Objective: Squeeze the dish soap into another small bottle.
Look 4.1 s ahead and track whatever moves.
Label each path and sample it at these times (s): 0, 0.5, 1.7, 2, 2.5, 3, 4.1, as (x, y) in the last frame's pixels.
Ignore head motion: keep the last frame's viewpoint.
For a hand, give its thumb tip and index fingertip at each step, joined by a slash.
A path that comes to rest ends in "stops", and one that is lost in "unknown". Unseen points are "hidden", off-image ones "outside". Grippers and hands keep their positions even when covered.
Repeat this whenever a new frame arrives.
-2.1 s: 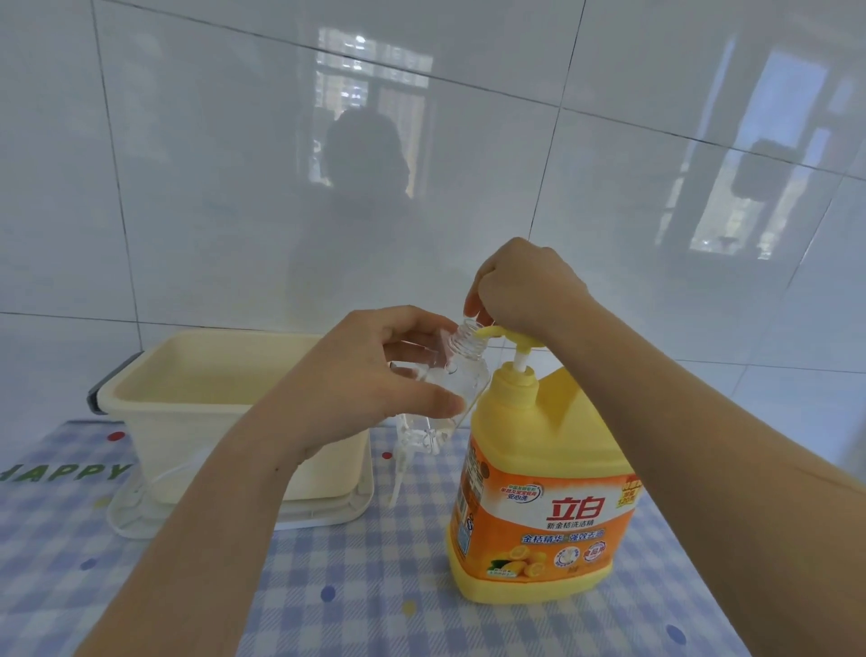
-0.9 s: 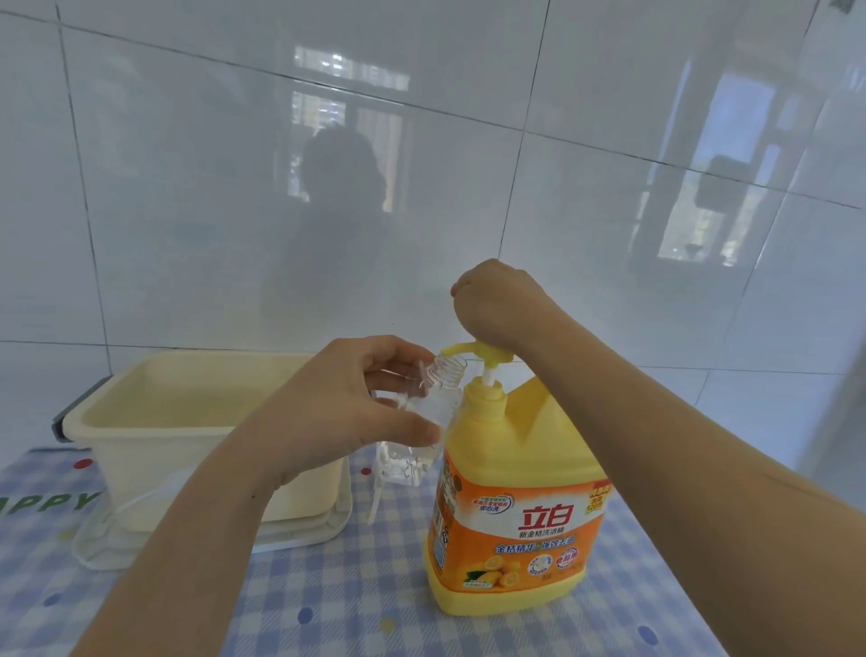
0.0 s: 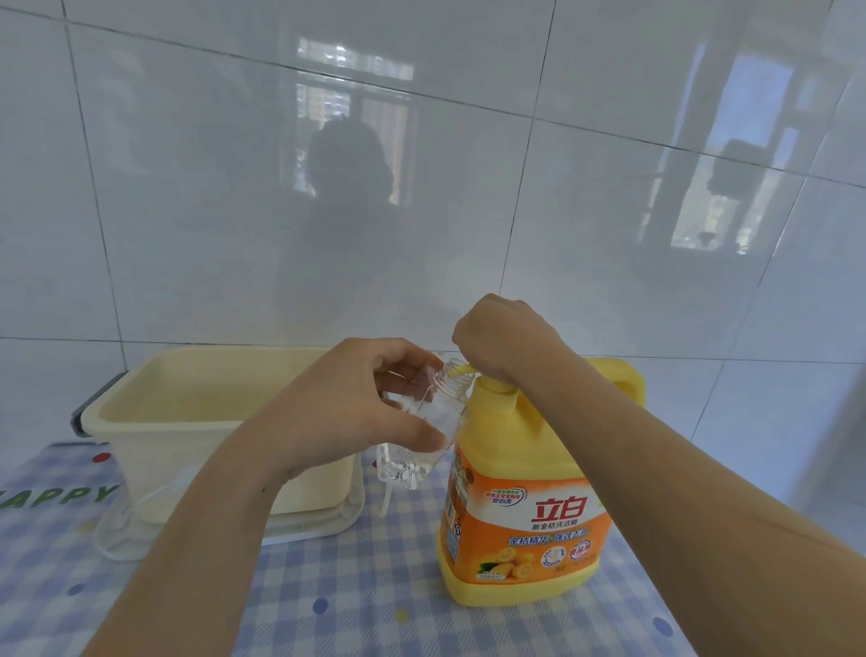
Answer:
small clear plastic bottle: (424, 424) (432, 412) (428, 422) (435, 411) (431, 423) (431, 425) (423, 424)
yellow dish soap pump head: (494, 373) (498, 344) (495, 367) (499, 346) (495, 369) stops
left hand: (445, 446)/(449, 372) (456, 431)/(451, 359) (450, 440)/(451, 368) (457, 430)/(452, 356) (448, 447)/(452, 371) (444, 452)/(451, 377) (442, 445)/(446, 373)
right hand: (482, 339)/(482, 338) (485, 299)/(487, 312) (476, 332)/(479, 339) (486, 302)/(458, 308) (475, 325)/(454, 334) (477, 331)/(451, 338) (467, 328)/(456, 346)

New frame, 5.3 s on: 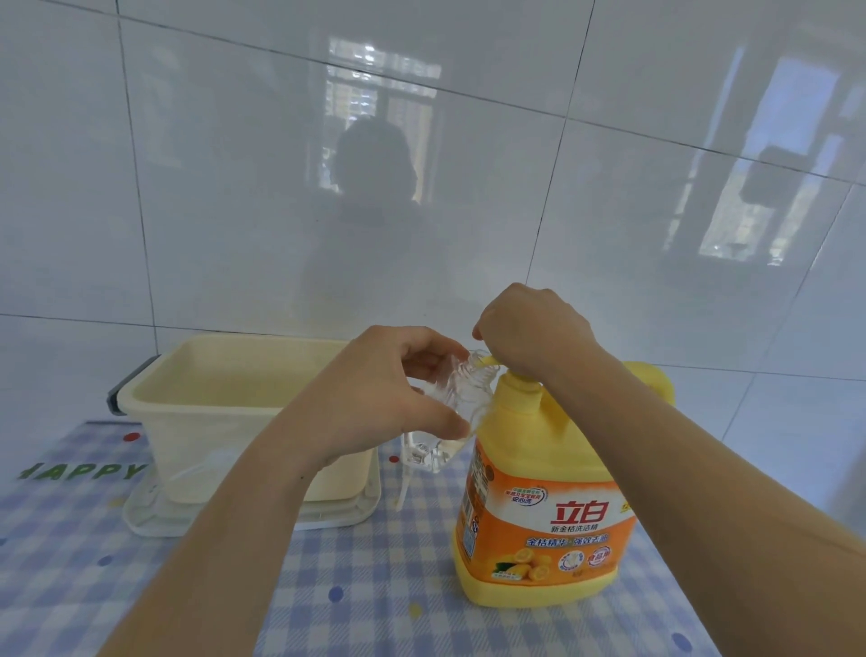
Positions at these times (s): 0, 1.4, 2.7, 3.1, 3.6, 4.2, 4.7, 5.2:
small clear plastic bottle: (449, 412) (451, 394) (452, 405) (453, 408) (446, 418) (453, 404) (448, 416) (447, 417)
yellow dish soap pump head: (520, 366) (526, 342) (528, 343) (524, 355) (519, 371) (525, 344) (518, 372) (519, 372)
left hand: (467, 434)/(476, 361) (453, 448)/(463, 384) (464, 466)/(463, 401) (462, 463)/(456, 405) (457, 473)/(456, 406) (469, 459)/(470, 398) (455, 469)/(454, 413) (459, 468)/(459, 407)
right hand: (502, 320)/(475, 326) (512, 301)/(483, 306) (516, 289)/(487, 290) (509, 317)/(480, 321) (506, 328)/(476, 332) (516, 296)/(486, 298) (502, 328)/(475, 332) (505, 330)/(474, 333)

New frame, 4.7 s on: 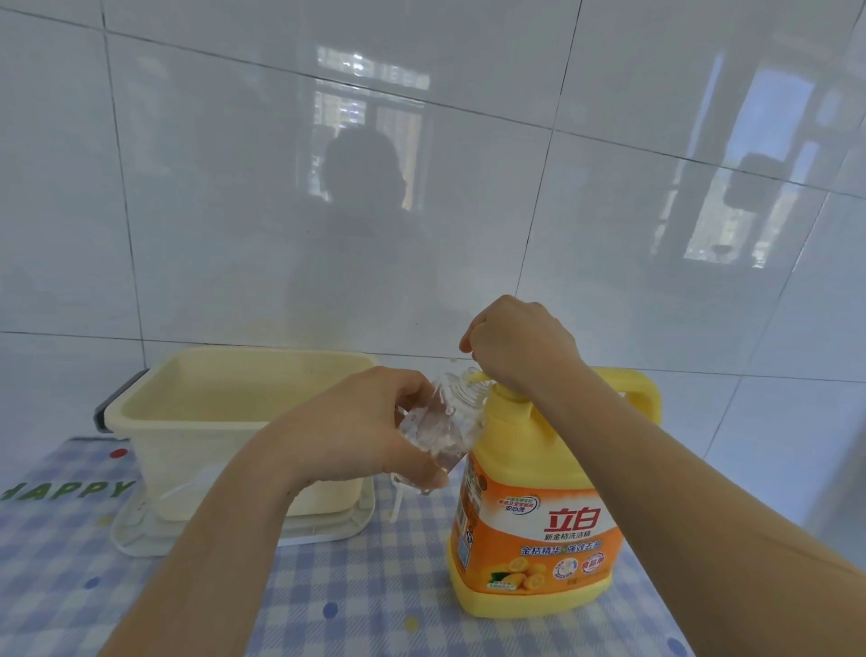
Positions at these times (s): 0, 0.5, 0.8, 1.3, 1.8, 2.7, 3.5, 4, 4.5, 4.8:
small clear plastic bottle: (441, 428) (440, 429) (442, 421) (448, 410) (440, 428) (445, 415) (440, 427) (447, 422) (445, 420) (444, 429)
yellow dish soap pump head: (510, 381) (511, 381) (516, 357) (517, 359) (511, 381) (517, 354) (511, 380) (515, 364) (517, 356) (511, 381)
left hand: (449, 481)/(447, 424) (452, 480)/(452, 417) (455, 475)/(456, 409) (457, 466)/(455, 401) (452, 476)/(451, 411) (459, 468)/(460, 400) (451, 477)/(450, 411) (463, 475)/(459, 414) (465, 473)/(460, 410) (456, 478)/(446, 414)
right hand: (494, 338)/(467, 341) (496, 339)/(466, 342) (505, 306)/(476, 311) (501, 319)/(471, 326) (497, 340)/(468, 345) (509, 305)/(478, 306) (498, 332)/(470, 341) (504, 315)/(474, 321) (501, 301)/(478, 308) (494, 332)/(471, 340)

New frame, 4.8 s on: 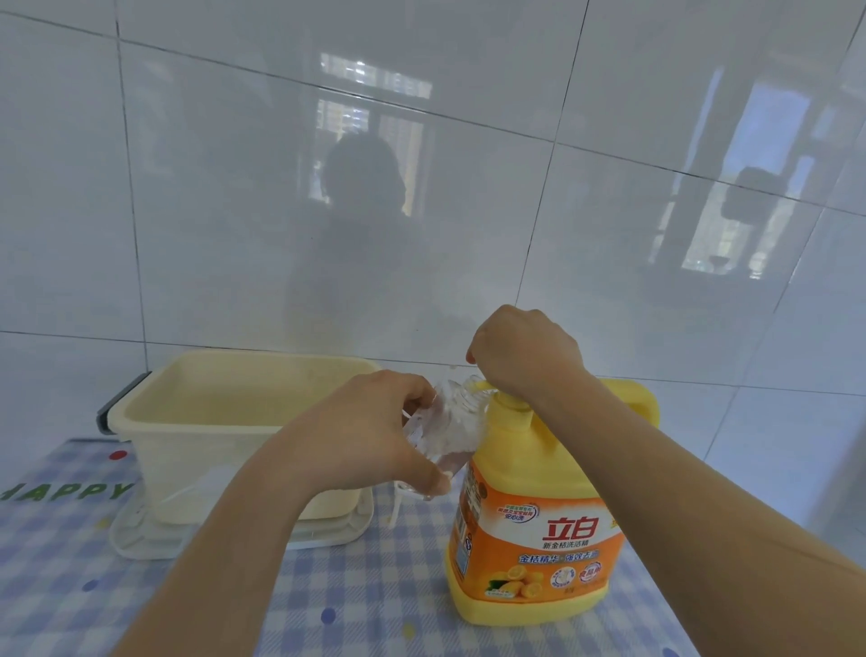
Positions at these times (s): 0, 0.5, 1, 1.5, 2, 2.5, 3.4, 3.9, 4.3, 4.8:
small clear plastic bottle: (445, 436) (441, 433) (443, 421) (446, 419) (443, 438) (442, 439) (447, 424) (445, 442) (446, 442) (449, 428)
yellow dish soap pump head: (511, 389) (511, 387) (517, 363) (516, 364) (511, 388) (511, 388) (518, 371) (512, 392) (513, 391) (521, 363)
left hand: (456, 485)/(448, 421) (454, 486)/(450, 422) (456, 470)/(451, 405) (465, 465)/(458, 402) (457, 488)/(451, 428) (458, 486)/(451, 425) (461, 474)/(460, 406) (455, 490)/(453, 420) (461, 490)/(455, 418) (469, 479)/(456, 420)
right hand: (495, 340)/(472, 348) (495, 341)/(470, 351) (502, 321)/(475, 328) (497, 319)/(473, 325) (489, 345)/(465, 348) (490, 343)/(465, 350) (497, 322)/(472, 328) (489, 351)/(487, 360) (489, 342)/(463, 350) (496, 314)/(471, 321)

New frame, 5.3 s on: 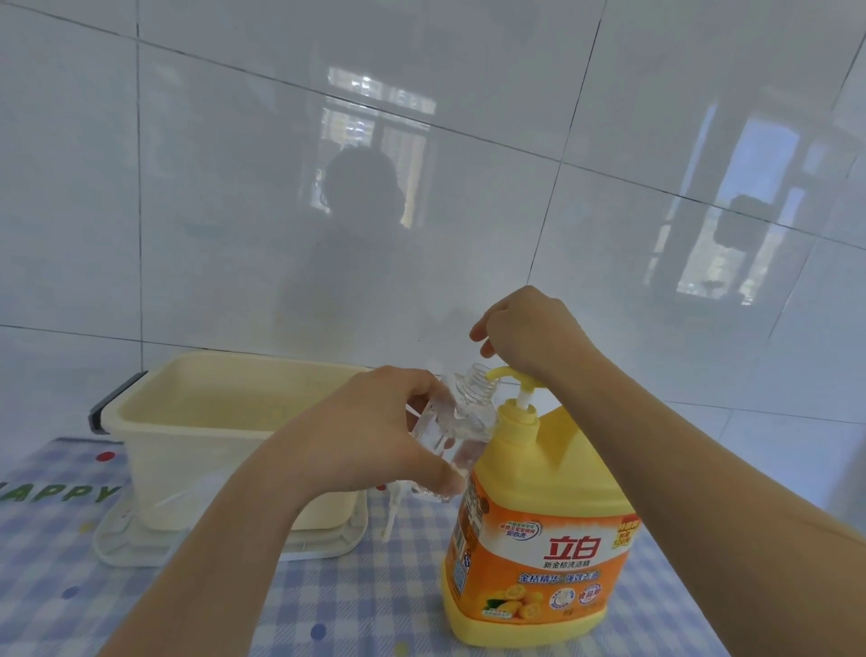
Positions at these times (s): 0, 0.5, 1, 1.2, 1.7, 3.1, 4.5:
small clear plastic bottle: (451, 432) (447, 455) (447, 454) (448, 453) (452, 443) (449, 453) (458, 444)
yellow dish soap pump head: (525, 378) (516, 402) (515, 402) (517, 403) (522, 378) (517, 402) (527, 377)
left hand: (471, 487)/(464, 422) (463, 504)/(454, 433) (461, 502)/(457, 428) (461, 500)/(454, 430) (469, 494)/(466, 422) (465, 502)/(459, 430) (484, 489)/(467, 426)
right hand: (504, 329)/(479, 338) (489, 359)/(467, 368) (489, 361)/(469, 369) (485, 363)/(468, 370) (502, 328)/(477, 334) (508, 356)/(483, 362) (509, 347)/(525, 369)

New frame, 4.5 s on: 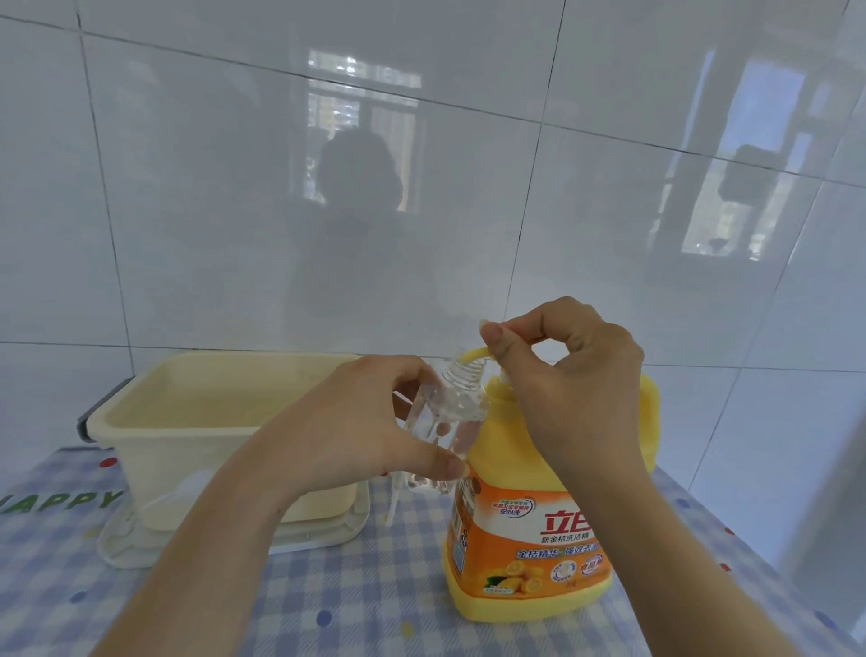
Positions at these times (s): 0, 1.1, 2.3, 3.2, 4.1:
left hand: (471, 469)/(453, 407) (468, 484)/(453, 418) (487, 472)/(438, 405) (498, 466)/(445, 397) (479, 477)/(436, 410)
right hand: (488, 322)/(502, 343) (491, 331)/(498, 357) (484, 340)/(487, 363) (493, 307)/(497, 333) (494, 339)/(499, 367)

